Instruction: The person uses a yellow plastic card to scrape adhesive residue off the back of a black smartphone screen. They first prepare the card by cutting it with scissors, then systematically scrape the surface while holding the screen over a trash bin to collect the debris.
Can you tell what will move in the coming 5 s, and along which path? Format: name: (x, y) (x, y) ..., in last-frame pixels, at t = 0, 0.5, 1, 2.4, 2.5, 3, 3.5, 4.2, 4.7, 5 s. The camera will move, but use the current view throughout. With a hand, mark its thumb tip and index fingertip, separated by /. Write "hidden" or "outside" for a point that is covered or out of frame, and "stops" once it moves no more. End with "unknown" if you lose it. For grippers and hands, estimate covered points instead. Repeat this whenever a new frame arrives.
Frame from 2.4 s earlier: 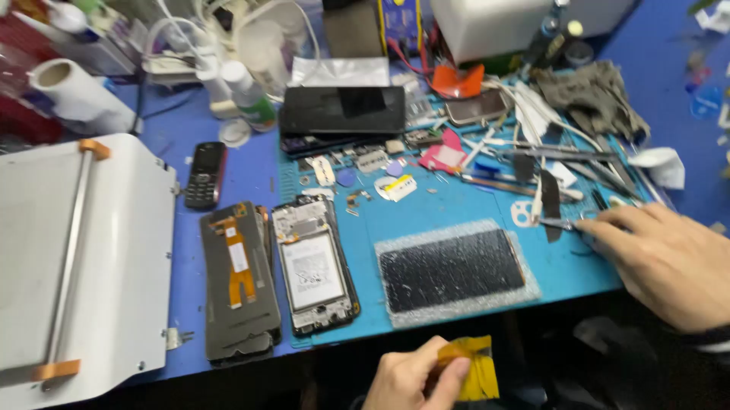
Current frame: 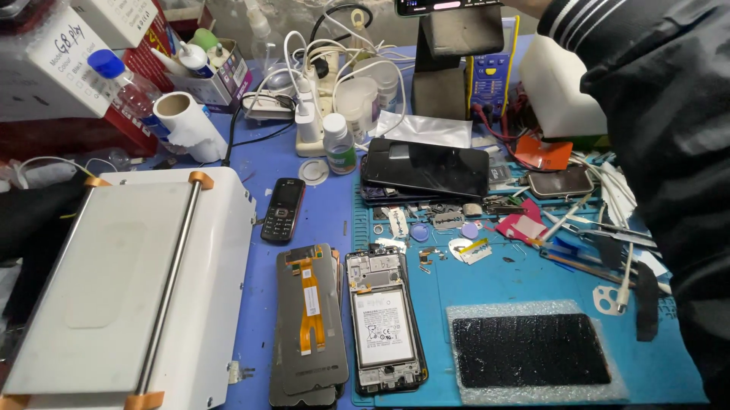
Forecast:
small metal scissors: hidden hidden (720, 200) outside outside outside outside outside outside outside

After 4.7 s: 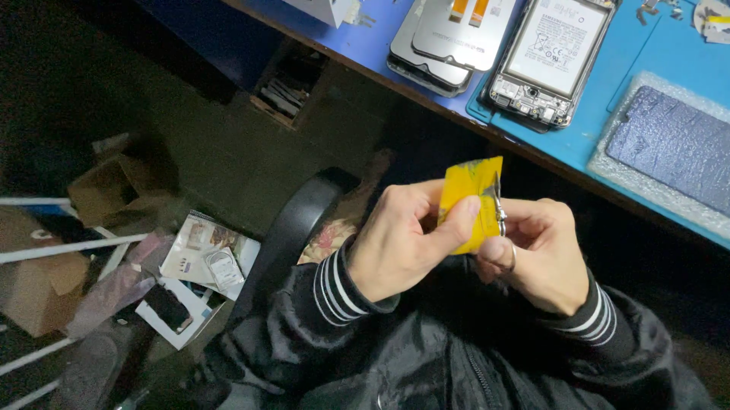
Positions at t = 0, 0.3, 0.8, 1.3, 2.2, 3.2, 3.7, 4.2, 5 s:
yellow plastic card: (472, 202) (464, 198) (471, 214) (432, 194) (466, 222) (564, 264) (660, 267) outside outside
small metal scissors: (502, 216) (500, 211) (503, 207) (502, 236) (499, 225) hidden hidden hidden hidden
left hand: (469, 213)/(474, 221) (469, 214)/(473, 224) (472, 225)/(464, 240) (434, 199)/(439, 216) (466, 227)/(468, 244) (568, 259)/(576, 266) (659, 260)/(675, 265) outside outside
right hand: (481, 247)/(468, 230) (481, 243)/(466, 219) (492, 237)/(473, 221) (497, 267)/(478, 266) (476, 261)/(479, 258) unknown

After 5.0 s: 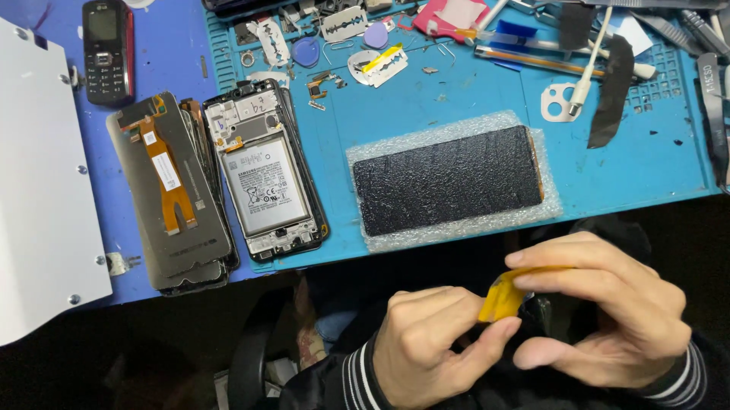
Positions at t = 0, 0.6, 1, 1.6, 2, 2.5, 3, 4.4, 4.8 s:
yellow plastic card: (508, 293) (508, 327) (491, 307) (493, 315) (478, 321) (490, 316) (502, 332) (542, 290) (616, 155)
left hand: (507, 321)/(491, 327) (486, 318)/(487, 318) (468, 306)/(460, 309) (469, 307)/(457, 315) (464, 300)/(447, 297) (465, 304)/(465, 295) (471, 316)/(484, 300) (475, 316)/(467, 281) (450, 266)/(459, 244)
right hand: (505, 358)/(528, 279) (507, 345)/(509, 317) (502, 328)/(483, 301) (494, 343)/(488, 314) (491, 335)/(477, 317) (490, 328)/(477, 311) (495, 339)/(488, 328) (549, 304)/(534, 281) (635, 183)/(605, 149)

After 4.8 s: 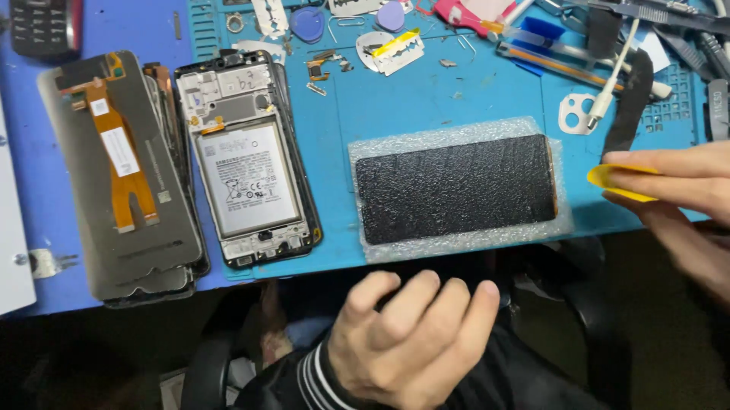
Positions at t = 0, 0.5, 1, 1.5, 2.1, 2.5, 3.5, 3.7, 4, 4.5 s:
yellow plastic card: (618, 182) (639, 145) (631, 145) (612, 145) (609, 138) (638, 168) (621, 131) (639, 133) (632, 123) (623, 126)
left hand: (474, 299)/(487, 276) (491, 242)/(455, 81) (480, 244)/(456, 74) (479, 238)/(451, 68) (579, 196)/(579, 77) (609, 197)/(633, 159) (473, 221)/(434, 61) (466, 219)/(425, 58) (468, 221)/(426, 56) (469, 218)/(417, 50)
right hand: (633, 211)/(610, 175) (667, 168)/(641, 147) (640, 163)/(615, 150) (631, 173)/(620, 142) (630, 192)/(616, 163) (618, 230)/(615, 182) (645, 160)/(632, 132) (662, 168)/(643, 131) (644, 148)/(626, 120) (643, 152)/(624, 130)

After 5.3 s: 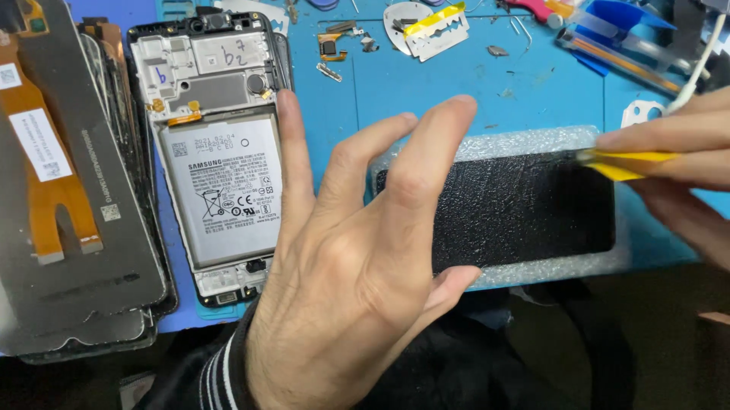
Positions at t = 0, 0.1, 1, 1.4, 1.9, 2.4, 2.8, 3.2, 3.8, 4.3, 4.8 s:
yellow plastic card: (616, 164) (642, 167) (542, 177) (528, 185) (594, 174) (538, 180) (548, 180) (565, 176) (574, 172) (619, 158) (618, 165)
left hand: (464, 278)/(457, 114) (468, 280)/(457, 118) (466, 278)/(473, 141) (463, 285)/(475, 137) (466, 286)/(475, 139) (460, 287)/(472, 138) (460, 283)/(472, 137) (461, 277)/(471, 144) (457, 277)/(461, 143) (447, 299)/(408, 111) (431, 281)/(416, 124)
right hand: (624, 182)/(613, 155) (645, 180)/(632, 149) (573, 203)/(557, 189) (563, 207)/(546, 194) (605, 206)/(591, 187) (573, 208)/(558, 196) (565, 207)/(544, 186) (571, 204)/(560, 191) (577, 193)/(567, 180) (626, 167)/(613, 145) (626, 179)/(611, 163)

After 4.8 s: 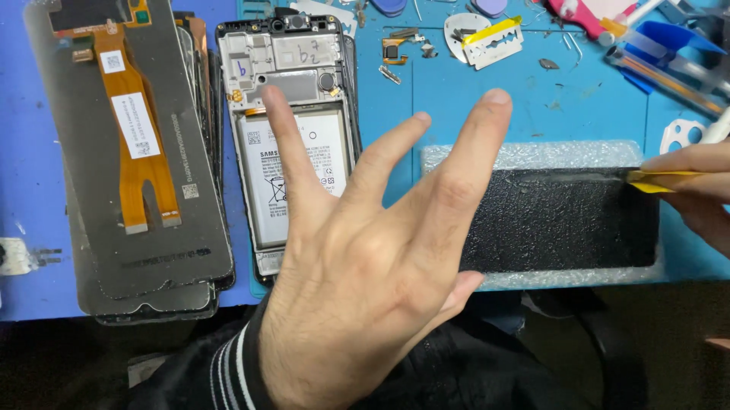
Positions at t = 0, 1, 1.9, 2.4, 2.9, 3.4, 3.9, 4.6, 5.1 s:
yellow plastic card: (655, 181) (593, 185) (535, 199) (526, 192) (604, 201) (536, 205) (598, 213) (619, 212) (518, 222)
left hand: (472, 276)/(492, 121) (472, 272)/(484, 159) (464, 265)/(479, 156) (462, 268)/(476, 159) (465, 277)/(482, 160) (476, 281)/(483, 174) stops
right hand: (661, 196)/(648, 179) (601, 204)/(582, 196) (562, 219)/(546, 198) (548, 212)/(537, 197) (619, 216)/(611, 204) (579, 225)/(556, 206) (621, 244)/(603, 225) (616, 233)/(608, 223) (572, 255)/(542, 225)

